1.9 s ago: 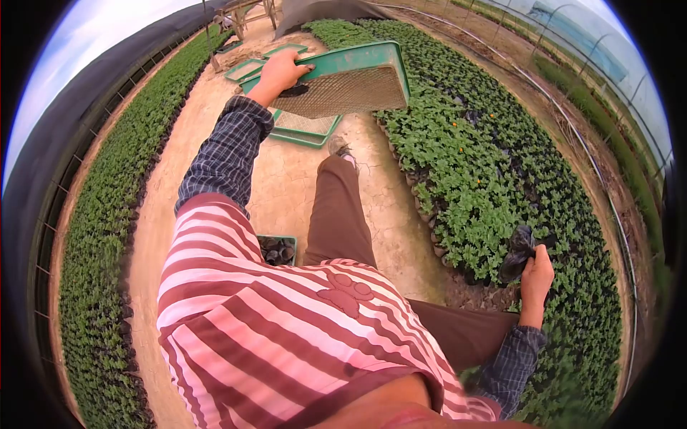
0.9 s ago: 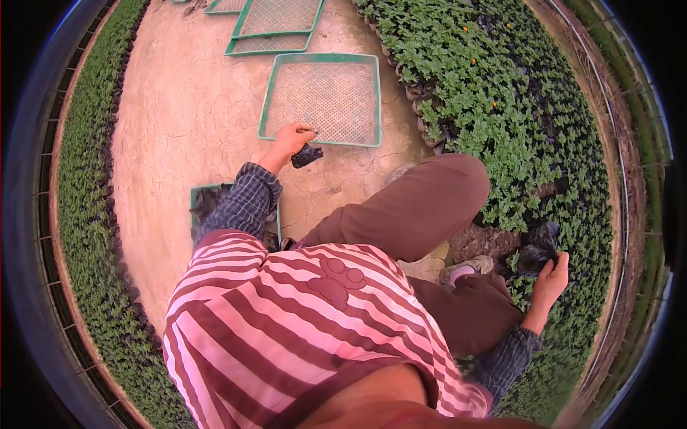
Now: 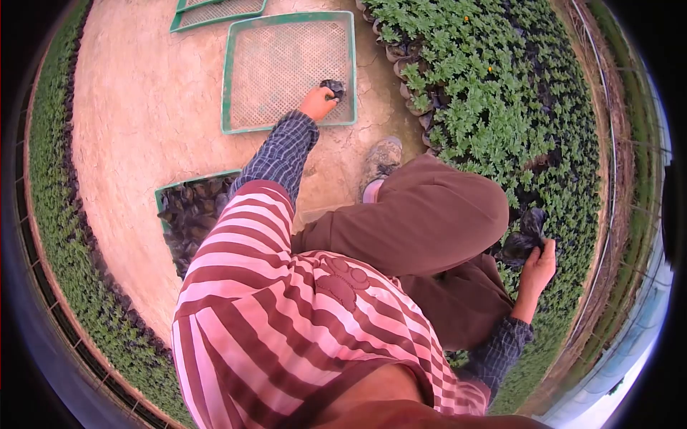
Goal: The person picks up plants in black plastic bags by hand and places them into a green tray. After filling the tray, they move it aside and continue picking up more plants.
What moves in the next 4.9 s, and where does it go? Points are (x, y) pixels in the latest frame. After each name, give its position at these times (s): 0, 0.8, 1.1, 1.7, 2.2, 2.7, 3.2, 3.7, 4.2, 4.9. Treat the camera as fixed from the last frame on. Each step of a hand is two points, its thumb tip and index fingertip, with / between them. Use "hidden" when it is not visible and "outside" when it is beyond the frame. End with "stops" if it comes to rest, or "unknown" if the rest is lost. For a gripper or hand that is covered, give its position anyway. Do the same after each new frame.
small black plastic bag: (334, 89) (341, 94) (342, 95) (346, 98) (345, 102) (343, 106) stops
crumpled black plastic bags: (525, 238) (526, 234) (526, 233) (526, 233) (521, 220) (511, 193) (383, 105) (312, 106) (305, 104) (310, 110)
left hand: (335, 103)/(330, 95) (335, 99)/(333, 80) (340, 113)/(340, 95) (340, 108)/(343, 108) (382, 108)/(384, 97) (513, 193)/(532, 187) (378, 92)/(373, 86) (305, 110)/(296, 106) (293, 93)/(284, 89) (312, 98)/(306, 95)
right hand: (539, 248)/(543, 240) (541, 246)/(544, 238) (542, 246)/(545, 237) (542, 245)/(545, 237) (536, 228)/(541, 222) (528, 195)/(536, 191) (544, 207)/(543, 207) (548, 202)/(546, 201) (549, 206)/(546, 206) (549, 210)/(546, 211)

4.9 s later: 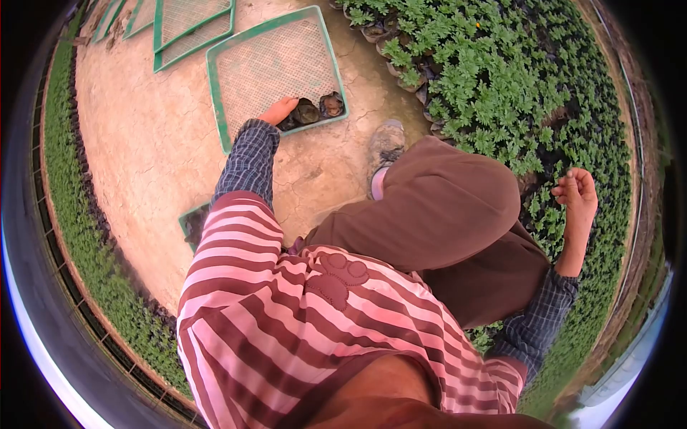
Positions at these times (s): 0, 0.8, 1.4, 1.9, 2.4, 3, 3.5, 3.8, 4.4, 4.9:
seedling in black bag: hidden hidden hidden hidden (512, 159) (512, 158) (512, 190) (501, 227) (503, 232) hidden
left hand: (299, 100)/(295, 98) (296, 93)/(290, 83) (502, 62)/(527, 51) (503, 79)/(509, 77) (447, 57)/(455, 55) (356, 47)/(362, 49) (336, 56)/(338, 57) (330, 58)/(333, 58) (332, 59)/(335, 60) (341, 58)/(340, 60)
right hand: (570, 171)/(567, 172) (586, 194)/(584, 193) (520, 193)/(524, 192) (511, 170)/(524, 164) (510, 164)/(518, 162) (510, 168)/(518, 158) (514, 192)/(517, 191) (504, 223)/(504, 221) (525, 228)/(522, 225) (529, 188)/(530, 186)

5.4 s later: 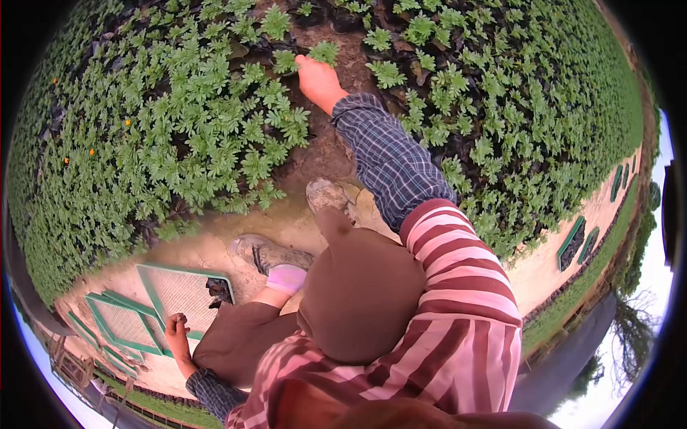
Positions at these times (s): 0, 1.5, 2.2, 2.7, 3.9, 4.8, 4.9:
seedling in black bag: (323, 53) (279, 22) (272, 24) (332, 62) (337, 65) hidden hidden
left hand: (180, 318)/(182, 316) (191, 324)/(193, 322) stops
right hand: (304, 72)/(302, 69) (268, 45)/(274, 40) (267, 48)/(271, 45) (343, 49)/(334, 40) (354, 100)/(352, 93) (327, 44)/(321, 38) (315, 27)/(310, 22)

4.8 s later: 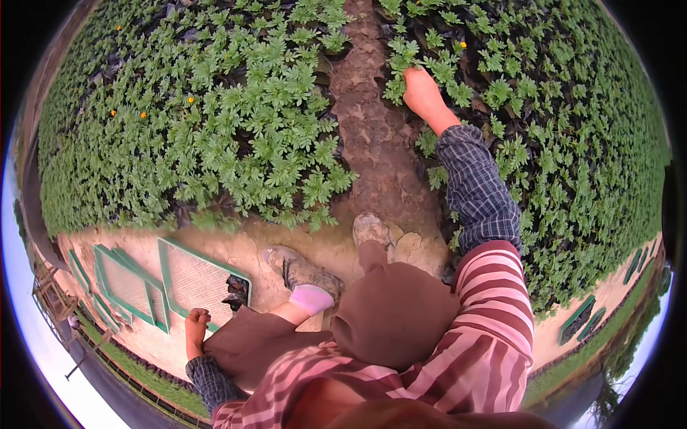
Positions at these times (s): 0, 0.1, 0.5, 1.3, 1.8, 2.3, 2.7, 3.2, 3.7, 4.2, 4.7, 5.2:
seedling in black bag: (335, 44) (335, 44) (329, 38) (395, 128) hidden hidden hidden hidden hidden hidden hidden hidden
seedling in black bag: hidden hidden hidden hidden (314, 98) (352, 129) (393, 167) (398, 162) (398, 162) (398, 162) (398, 162) hidden
seedling in black bag: hidden hidden hidden hidden hidden hidden (328, 186) (328, 186) (330, 188) (424, 271) (425, 273) hidden
left hand: (204, 315)/(206, 312) (204, 315)/(206, 312) (202, 316)/(205, 314) (205, 317)/(208, 314) (205, 316)/(207, 314) (207, 315)/(209, 314) (208, 314)/(210, 313) (207, 314)/(210, 313) (209, 312)/(211, 309) (209, 312)/(212, 308) (198, 325)/(195, 320) (173, 407)/(169, 399)
right hand: (412, 86)/(408, 79) (406, 66)/(403, 60) (344, 38)/(341, 34) (400, 158)/(399, 147) (329, 90)/(327, 81) (371, 139)/(375, 133) (409, 188)/(410, 183) (346, 164)/(339, 154) (362, 191)/(357, 183) (437, 246)/(433, 239) (433, 259)/(432, 251) unknown

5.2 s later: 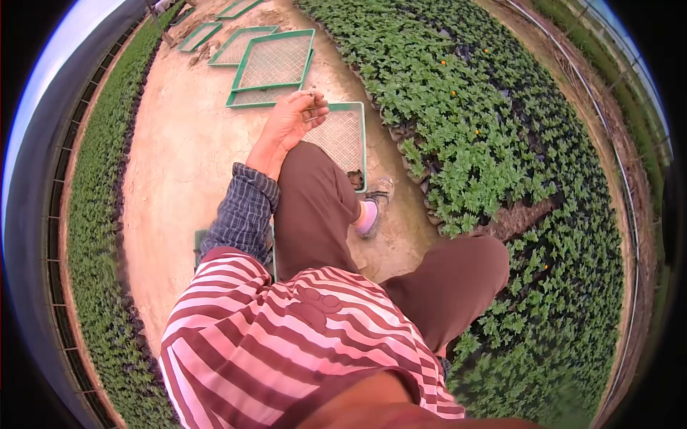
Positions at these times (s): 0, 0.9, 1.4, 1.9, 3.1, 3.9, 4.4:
seedling in black bag: hidden hidden hidden (489, 206) (457, 227) (459, 300) (459, 300)
left hand: (309, 97)/(317, 95) (377, 196)/(377, 195) unknown

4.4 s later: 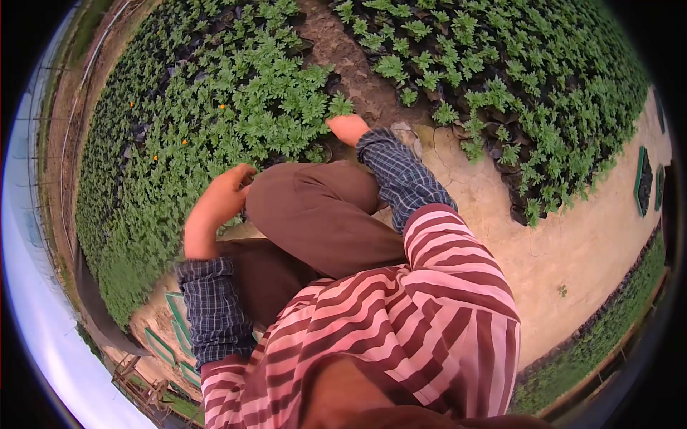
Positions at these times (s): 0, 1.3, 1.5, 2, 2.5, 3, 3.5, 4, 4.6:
seedling in black bag: hidden (312, 107) (307, 109) (401, 134) (526, 215) hidden hidden hidden hidden
seedling in black bag: hidden hidden hidden hidden hidden hidden (246, 192) (272, 160) (375, 129)
left hand: (254, 187)/(253, 172) (253, 194)/(252, 180) (251, 192)/(251, 178) (259, 185)/(263, 167) (268, 185)/(273, 163) (238, 196)/(234, 179) (209, 199)/(205, 188) (221, 203)/(218, 189) (222, 204)/(221, 188)
right hand: (338, 128)/(332, 123) (352, 126)/(339, 116) (330, 116)/(322, 111) (400, 157)/(404, 155) (499, 223)/(502, 222) (405, 161)/(405, 153) (365, 181)/(353, 165) (323, 174)/(310, 163) (396, 140)/(400, 137)

